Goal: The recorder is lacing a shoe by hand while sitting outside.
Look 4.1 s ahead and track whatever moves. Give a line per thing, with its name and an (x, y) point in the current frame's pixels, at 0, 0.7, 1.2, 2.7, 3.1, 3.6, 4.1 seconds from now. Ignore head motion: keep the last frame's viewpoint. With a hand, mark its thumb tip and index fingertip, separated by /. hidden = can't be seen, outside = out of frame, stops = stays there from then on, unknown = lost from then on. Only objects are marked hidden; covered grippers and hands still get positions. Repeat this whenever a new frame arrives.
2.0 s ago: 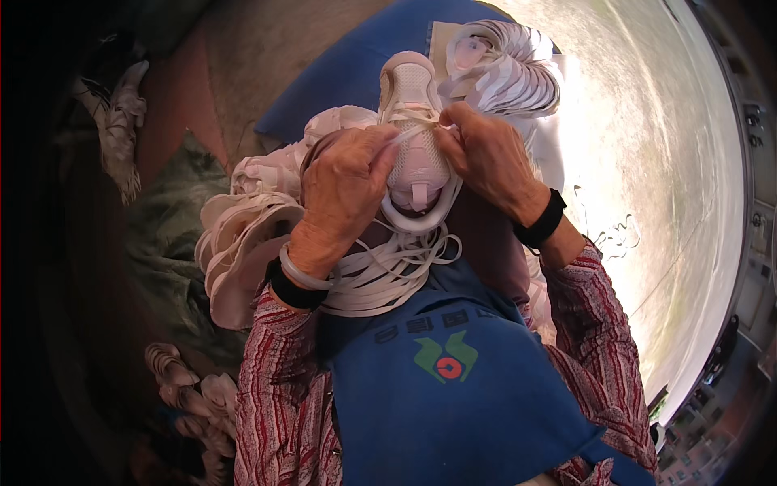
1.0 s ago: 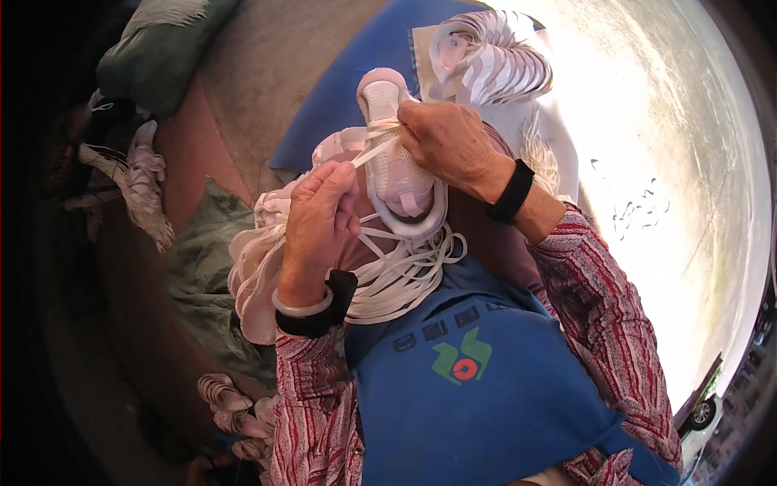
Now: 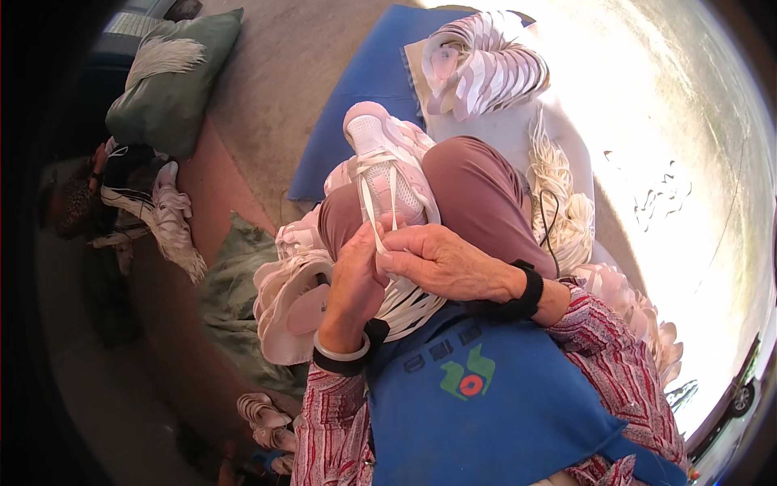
left hand: (368, 223)/(398, 220) (188, 331)/(196, 342) (183, 334)/(181, 302) (350, 197)/(359, 199) (358, 187)/(370, 190) (357, 183)/(366, 187) (358, 187)/(361, 186)
right hand: (384, 261)/(389, 276) (513, 156)/(505, 167) (531, 137)/(528, 127) (474, 219)/(467, 214) (444, 175)/(447, 174) (430, 159)/(434, 157) (428, 155)/(434, 155)

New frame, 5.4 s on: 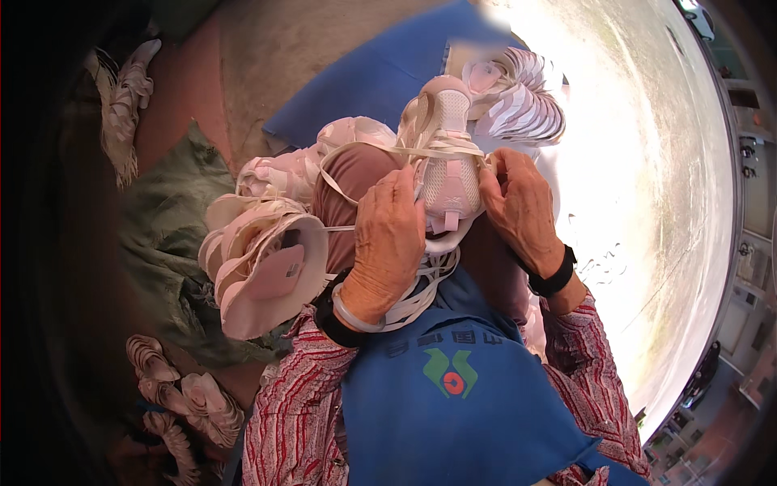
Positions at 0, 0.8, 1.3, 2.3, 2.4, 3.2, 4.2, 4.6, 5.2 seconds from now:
left hand: (417, 203)/(408, 165) (419, 198)/(410, 157) (419, 179)/(416, 150) (447, 245)/(451, 237) (451, 269)/(454, 261) (420, 175)/(425, 171) (435, 170)/(433, 158) stops
right hand: (490, 172)/(495, 161) (480, 174)/(475, 159) (434, 226)/(440, 223) (477, 233)/(480, 227) (478, 238)/(483, 233) (472, 165)/(472, 160) (464, 167)/(463, 162) (466, 162)/(465, 150) (463, 167)/(462, 147)

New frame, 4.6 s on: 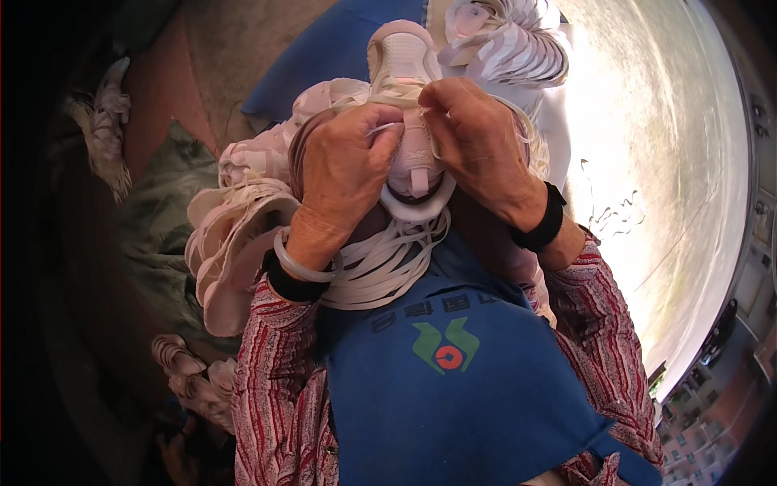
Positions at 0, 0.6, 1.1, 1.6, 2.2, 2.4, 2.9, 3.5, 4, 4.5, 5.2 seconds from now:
left hand: (397, 128)/(396, 116) (398, 130)/(397, 120) (402, 127)/(395, 123) (362, 138)/(363, 138) (378, 118)/(388, 115) (394, 129)/(393, 120) (390, 132)/(388, 124) (396, 134)/(397, 123) (402, 126)/(404, 110) (385, 147)/(374, 132) (378, 188)/(365, 186)
right hand: (433, 114)/(429, 101) (430, 120)/(424, 97) (432, 121)/(427, 99) (427, 126)/(418, 103) (355, 277)/(352, 267) (352, 270)/(349, 262) (345, 259)/(342, 253) (354, 258)/(349, 249) (351, 256)/(347, 244) (420, 206)/(411, 193) (467, 112)/(465, 103)

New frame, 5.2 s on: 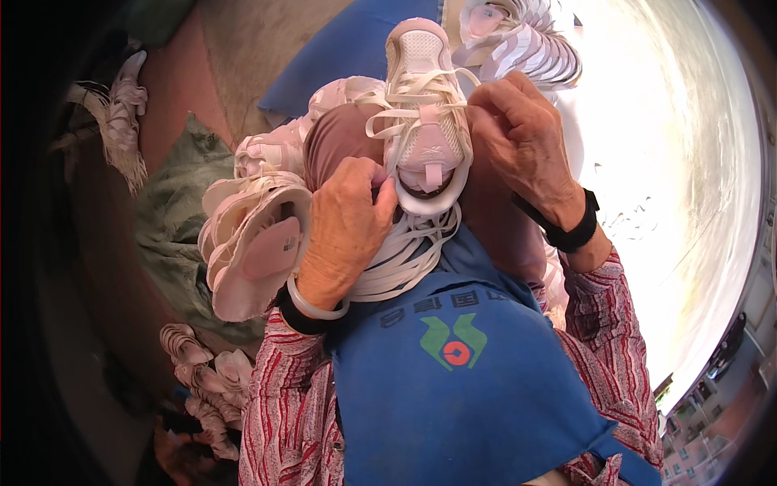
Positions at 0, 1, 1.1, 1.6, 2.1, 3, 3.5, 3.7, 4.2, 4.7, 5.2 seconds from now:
left hand: (389, 181)/(377, 178) (192, 292)/(195, 301) (189, 293)/(192, 303) (216, 220)/(204, 197) (399, 102)/(395, 89) (392, 96)/(397, 113) (401, 104)/(398, 110) (404, 111)/(399, 104) (412, 124)/(415, 105) (404, 130)/(415, 103) (403, 134)/(416, 104)
right hand: (478, 107)/(477, 99) (655, 117)/(655, 123) (655, 124)/(650, 123) (587, 103)/(584, 100) (447, 109)/(446, 97) (450, 114)/(453, 103) (486, 136)/(485, 125) (494, 140)/(487, 127) (462, 104)/(460, 93) (454, 120)/(456, 107) (464, 118)/(467, 112)

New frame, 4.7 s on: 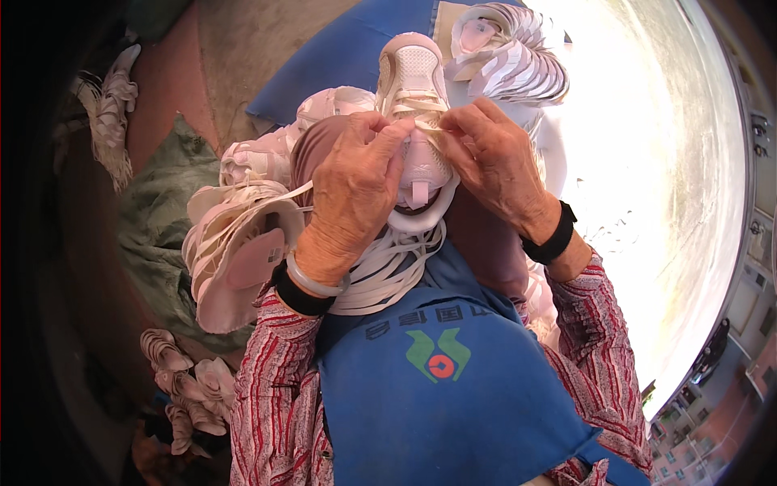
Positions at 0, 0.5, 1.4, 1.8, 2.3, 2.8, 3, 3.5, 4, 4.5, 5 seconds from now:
pink and white sneaker: (416, 130) (417, 132) (418, 133) (419, 135) (428, 138) (427, 136) (426, 135) (425, 144) (413, 136) (414, 135) (426, 140)
flat white shoelace: (416, 114) (419, 119) (415, 116) (421, 119) (439, 124) (428, 124) (419, 122) (421, 132) (407, 124) (406, 119) (441, 133)
left hand: (394, 146)/(407, 120) (393, 151)/(408, 121) (395, 146)/(394, 127) (404, 141)/(410, 120) (424, 142)/(427, 132) (405, 140)/(405, 123) (391, 145)/(386, 126) (378, 158)/(370, 157) (339, 181)/(347, 178) (377, 161)/(377, 136) (433, 139)/(435, 124)
right hand: (444, 138)/(447, 125) (455, 137)/(458, 131) (439, 138)/(441, 135) (452, 139)/(444, 132) (468, 135)/(458, 135) (449, 140)/(441, 127) (442, 140)/(437, 127) (439, 144)/(445, 139) (449, 145)/(450, 135) (431, 137)/(431, 123) (451, 145)/(448, 143)

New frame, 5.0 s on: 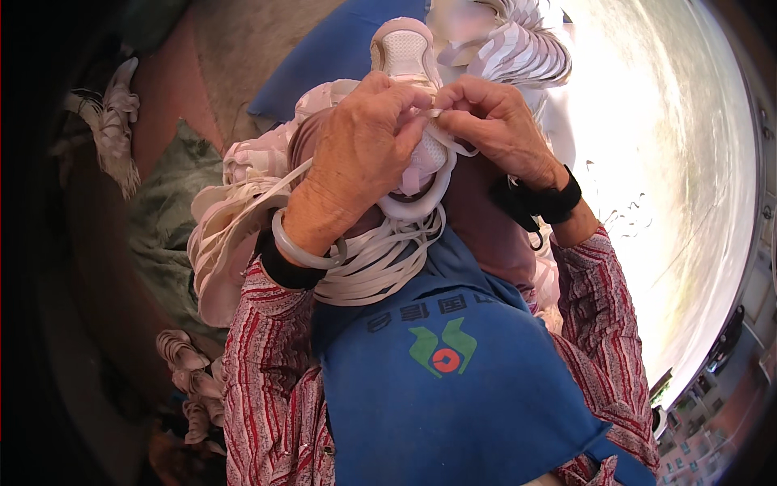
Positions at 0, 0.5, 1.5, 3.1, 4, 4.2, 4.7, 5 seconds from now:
flat white shoelace: (425, 108) (423, 98) (392, 104) (420, 92) (415, 92) (414, 94) (420, 102) (429, 100)
left hand: (421, 117)/(422, 101) (417, 110)/(418, 104) (290, 168)/(287, 169) (383, 161)/(396, 155) (369, 128)/(356, 109) (367, 125)/(357, 107) (272, 162)/(273, 204) (67, 262)/(79, 281)
right hand: (440, 121)/(438, 120) (434, 105)/(420, 102) (428, 116)/(433, 109) (463, 137)/(465, 128) (451, 145)/(452, 125) (454, 142)/(458, 132) (503, 127)/(500, 125) (536, 148)/(531, 140)

